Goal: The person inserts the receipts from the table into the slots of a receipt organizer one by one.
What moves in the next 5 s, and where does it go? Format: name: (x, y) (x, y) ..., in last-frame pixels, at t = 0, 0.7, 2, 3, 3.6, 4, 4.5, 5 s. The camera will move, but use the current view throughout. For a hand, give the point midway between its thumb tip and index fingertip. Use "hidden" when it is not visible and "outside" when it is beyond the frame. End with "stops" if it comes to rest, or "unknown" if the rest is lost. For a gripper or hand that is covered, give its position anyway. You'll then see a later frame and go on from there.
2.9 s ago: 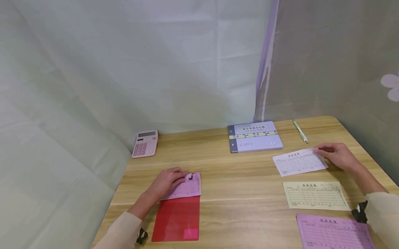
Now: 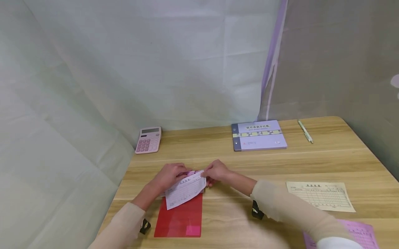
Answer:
right hand: (195, 178) (194, 179) (194, 177) (211, 169) (247, 166) (286, 165) (326, 174) (332, 183)

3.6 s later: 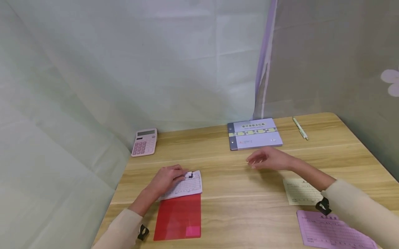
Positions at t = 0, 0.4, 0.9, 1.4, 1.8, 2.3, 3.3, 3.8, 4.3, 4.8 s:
yellow receipt: (307, 192) (307, 192) (307, 192) (316, 192) (305, 181) (266, 174) (246, 165) (207, 174) (191, 194) (184, 194)
right hand: (244, 165) (282, 163) (322, 170) (327, 179) (315, 167) (273, 160) (253, 154) (215, 159) (197, 176) (191, 180)

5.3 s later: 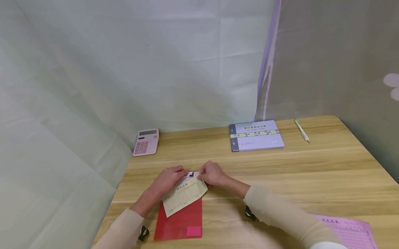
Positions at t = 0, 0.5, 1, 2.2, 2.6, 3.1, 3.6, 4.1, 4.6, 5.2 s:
yellow receipt: (185, 194) (184, 189) stops
right hand: (192, 179) (192, 178) (192, 177) (194, 174) (200, 170) (242, 159) (300, 178) (331, 207) (339, 220) (336, 223)

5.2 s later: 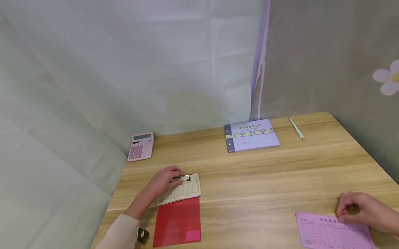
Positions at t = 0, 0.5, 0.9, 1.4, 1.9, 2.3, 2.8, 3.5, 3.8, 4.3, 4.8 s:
pink receipt: (334, 232) (334, 232) (338, 231) (315, 204) (303, 188) (302, 187) (295, 175) (292, 170) (289, 167) (267, 162) (220, 178)
right hand: (333, 220) (341, 216) (343, 218) (322, 188) (305, 168) (310, 174) (304, 165) (304, 163) (301, 160) (278, 152) (230, 165)

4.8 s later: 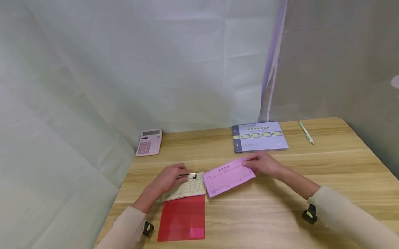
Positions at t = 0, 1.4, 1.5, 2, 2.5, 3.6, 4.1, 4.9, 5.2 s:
pink receipt: (228, 176) (186, 192) (186, 191) (185, 190) (186, 188) stops
right hand: (237, 165) (194, 181) (195, 181) (196, 182) (196, 181) (195, 179) (195, 177) (194, 183) (194, 182)

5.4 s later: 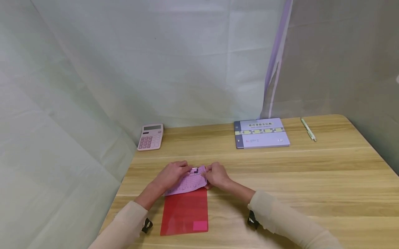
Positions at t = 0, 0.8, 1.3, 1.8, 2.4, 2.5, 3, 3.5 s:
left hand: (185, 171) (185, 171) (185, 172) (185, 172) (173, 168) (171, 170) (175, 173) (179, 169)

